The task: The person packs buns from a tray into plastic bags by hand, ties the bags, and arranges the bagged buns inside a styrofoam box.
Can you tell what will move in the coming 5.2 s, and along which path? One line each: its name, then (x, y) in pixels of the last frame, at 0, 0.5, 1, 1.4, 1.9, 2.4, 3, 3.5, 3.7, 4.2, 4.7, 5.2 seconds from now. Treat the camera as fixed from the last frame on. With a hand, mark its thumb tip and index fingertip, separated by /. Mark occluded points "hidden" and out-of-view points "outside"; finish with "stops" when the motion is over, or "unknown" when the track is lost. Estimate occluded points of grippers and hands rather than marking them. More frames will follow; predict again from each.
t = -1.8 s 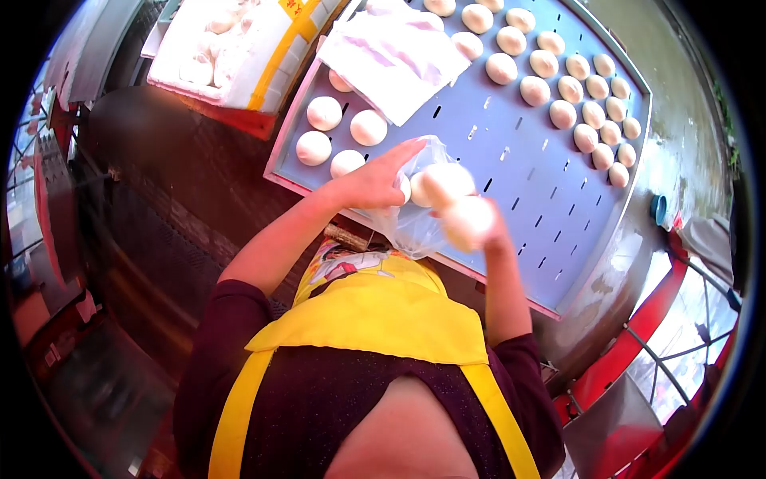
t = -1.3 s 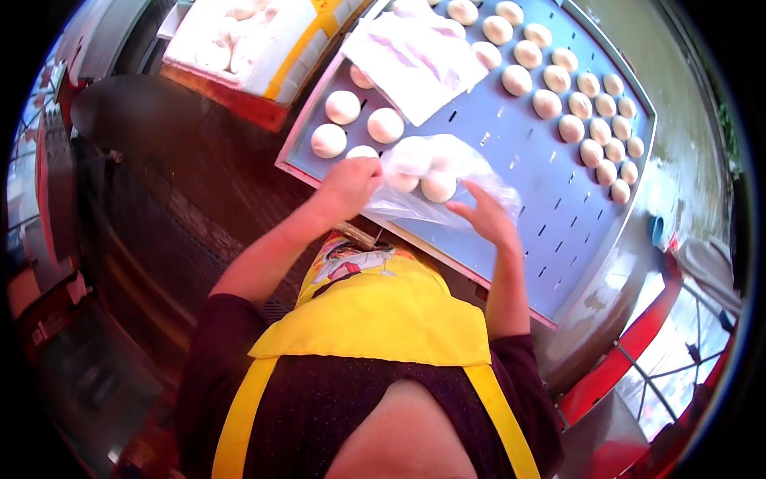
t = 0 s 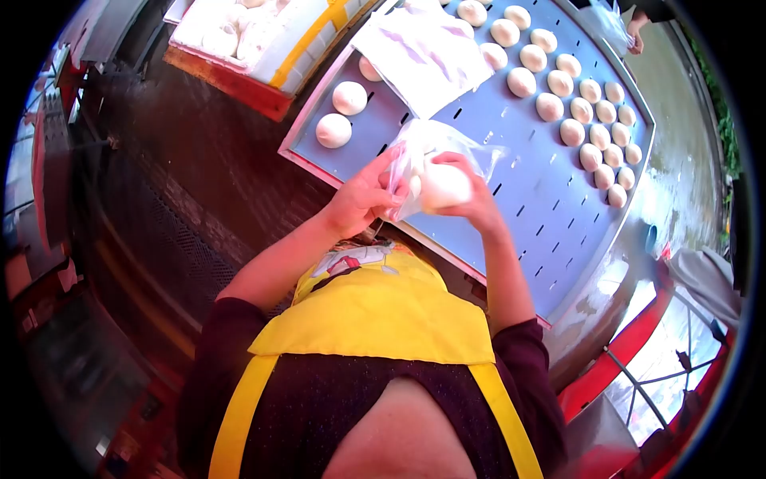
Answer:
clear plastic bag of buns: (440, 165) (407, 161) (377, 161) (390, 153) (401, 159) (406, 162) (399, 170) (398, 158) (392, 157) (391, 150) (395, 150) (399, 149)
round white bun: (349, 98) (349, 98) (339, 100) (407, 147) hidden hidden hidden hidden hidden hidden hidden hidden
round white bun: (334, 131) (334, 131) (329, 130) (431, 163) hidden hidden hidden hidden hidden hidden hidden hidden
left hand: (400, 203)/(411, 154) (384, 209)/(399, 164) (373, 221)/(398, 174) (370, 172)/(377, 119) (354, 157)/(359, 124) (368, 163)/(377, 121) (415, 162)/(436, 136) (420, 141)/(433, 143) (414, 148)/(418, 150) (417, 128)/(413, 137) (402, 128)/(405, 124) (372, 139)/(362, 138)
right hand: (434, 207)/(436, 161) (412, 200)/(411, 161) (338, 138)/(326, 110) (407, 169)/(409, 127) (447, 178)/(468, 140) (479, 162)/(499, 149) (401, 167)/(407, 124) (434, 155)/(431, 153) (414, 138)/(420, 134) (406, 116)/(415, 117) (415, 129)/(406, 124) (453, 149)/(451, 151)

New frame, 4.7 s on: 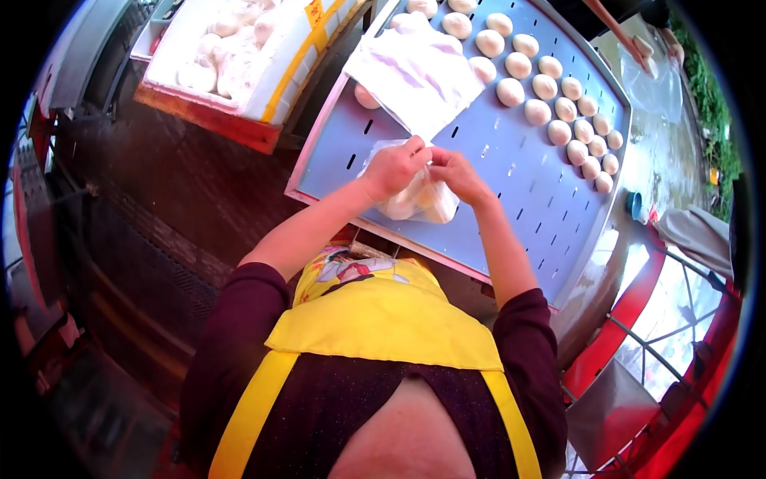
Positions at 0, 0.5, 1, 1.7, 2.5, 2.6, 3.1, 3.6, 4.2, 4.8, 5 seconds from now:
clear plastic bag of buns: (413, 187) (412, 182) (406, 180) (399, 189) (398, 191) (382, 189) (149, 16) outside (270, 0) (270, 7) (271, 10)
left hand: (418, 166)/(421, 162) (383, 174)/(373, 173) (432, 172)/(430, 163) (429, 173)/(426, 163) (407, 192)/(416, 187) (395, 192)/(403, 189) (158, 17)/(156, 14) outside outside (276, 6)/outside (280, 7)/outside
right hand: (429, 164)/(419, 158) (463, 176)/(461, 179) (430, 156)/(431, 151) (430, 169)/(423, 159) (459, 211)/(464, 195) (464, 213)/(468, 200) (275, 2)/outside (282, 14)/(280, 17) stops

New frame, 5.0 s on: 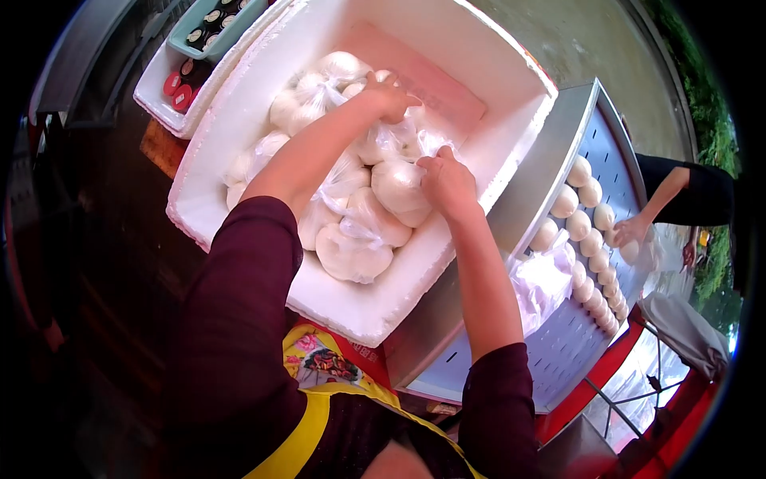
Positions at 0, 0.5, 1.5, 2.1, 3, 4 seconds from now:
clear plastic bag of buns: (389, 126) (460, 186) hidden hidden hidden hidden
clear plastic bag of buns: hidden hidden hidden (569, 347) (574, 351) (563, 398)
stack of flat plastic bags: (541, 285) (530, 287) (571, 366) (553, 353) (560, 360) (560, 360)
left hand: (399, 120)/(418, 103) (512, 221)/(513, 206) (562, 384)/(565, 375) (561, 382)/(560, 378) (576, 352)/(574, 349) (549, 394)/(548, 388)
right hand: (432, 175)/(422, 166) (550, 312)/(550, 312) (579, 384)/(590, 373) (562, 367)/(571, 363) (566, 366)/(569, 356) (577, 399)/(575, 392)

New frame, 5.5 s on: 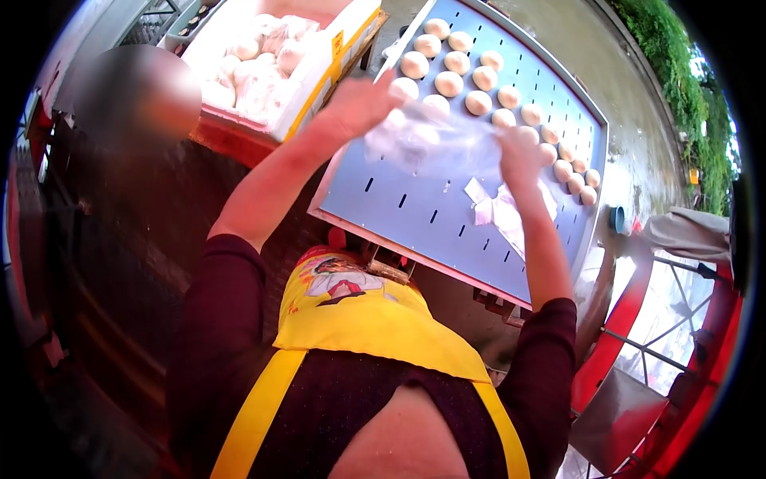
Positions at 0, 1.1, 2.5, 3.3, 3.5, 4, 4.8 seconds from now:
clear plastic bag of buns: (433, 141) (428, 193) (420, 151) (421, 140) (431, 122) (422, 112) (438, 130)
round white bun: hidden (427, 129) (417, 158) hidden hidden hidden hidden
round white bun: (414, 65) (414, 65) (414, 65) (414, 65) (414, 65) (414, 66) (423, 134)
round white bun: (449, 84) (449, 84) (449, 84) (449, 84) (449, 84) (441, 76) (447, 126)
left hand: (389, 93)/(400, 89) (402, 169)/(412, 148) (390, 159)/(411, 129) (375, 130)/(387, 113) (389, 117)/(402, 101) (396, 126)/(413, 91) (414, 126)/(420, 97)
right hand: (514, 140)/(510, 142) (431, 130)/(427, 111) (389, 122)/(387, 100) (420, 164)/(413, 142) (456, 85)/(458, 77) (412, 70)/(426, 59) (437, 154)/(441, 117)

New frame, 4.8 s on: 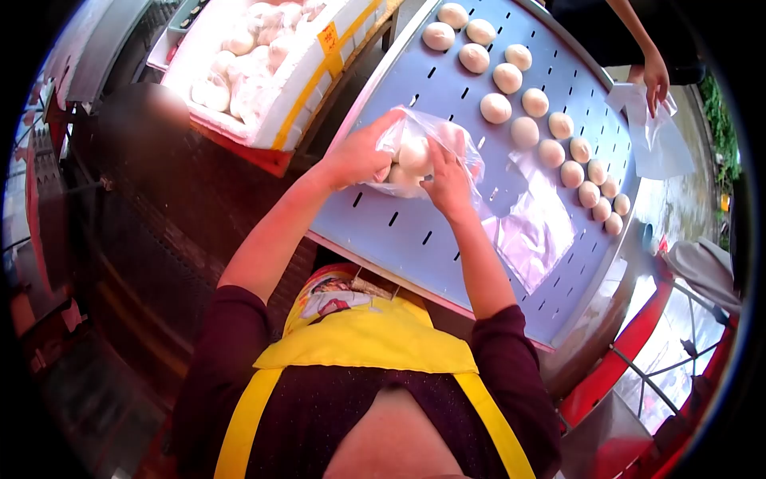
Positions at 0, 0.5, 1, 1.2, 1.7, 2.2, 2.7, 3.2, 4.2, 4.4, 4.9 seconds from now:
clear plastic bag of buns: (425, 156) (438, 142) (434, 146) (416, 148) (390, 151) (383, 160) (358, 194) (361, 197) (359, 212) (363, 212) (364, 195)
round white bun: (414, 153) (427, 137) (424, 143) hidden hidden hidden hidden hidden hidden hidden hidden
round white bun: (448, 141) (453, 126) (451, 129) hidden hidden hidden hidden hidden hidden hidden hidden
round white bun: (496, 108) (494, 105) (481, 84) (417, 146) hidden hidden hidden hidden hidden hidden hidden
round white bun: (524, 133) (523, 126) (524, 106) (436, 149) hidden hidden hidden hidden hidden hidden hidden
left hand: (384, 160)/(401, 117) (399, 155)/(421, 116) (397, 151)/(412, 111) (377, 145)/(391, 105) (328, 138)/(340, 101) (315, 132)/(319, 122) (410, 189)/(407, 157) (383, 202)/(386, 189) (378, 218)/(390, 213) (404, 202)/(398, 202) (394, 163)/(390, 184)
right hand: (428, 178)/(435, 136) (487, 110)/(513, 99) (536, 112)/(505, 82) (427, 163)/(434, 131) (407, 167)/(425, 126) (483, 149)/(478, 155) (392, 202)/(407, 180) (397, 205)/(407, 190) (381, 164)/(389, 158) (386, 167)/(398, 155) (403, 184)/(408, 180)

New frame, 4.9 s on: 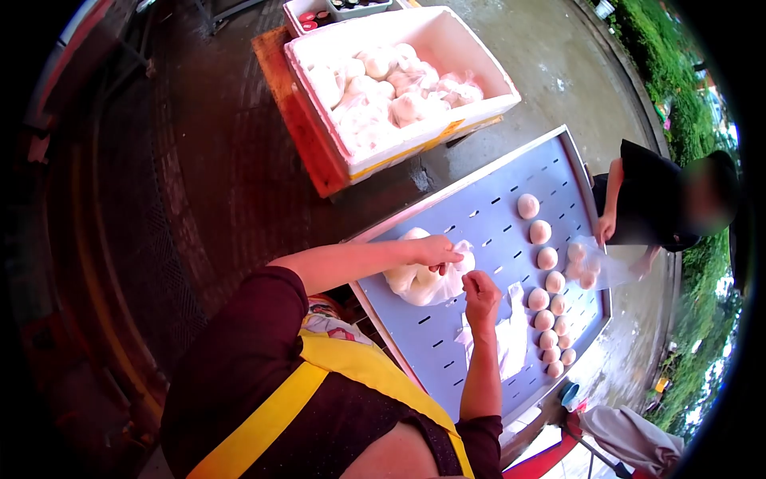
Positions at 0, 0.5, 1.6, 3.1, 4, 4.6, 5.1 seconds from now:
clear plastic bag of buns: (429, 268) (433, 262) (440, 272) (415, 270) (386, 4) (454, 37) (446, 40)
left hand: (464, 260)/(448, 271) (452, 264)/(452, 262) (459, 275)/(454, 268) (431, 288)/(434, 284) (389, 4)/(387, 2) (456, 46)/(456, 46) (455, 51)/(455, 52)
right hand: (465, 278)/(470, 277) (466, 253)/(464, 251) (474, 277)/(474, 276) (446, 294)/(457, 287) (452, 80)/(455, 72) (441, 80)/(451, 73) (440, 59)/(462, 50)

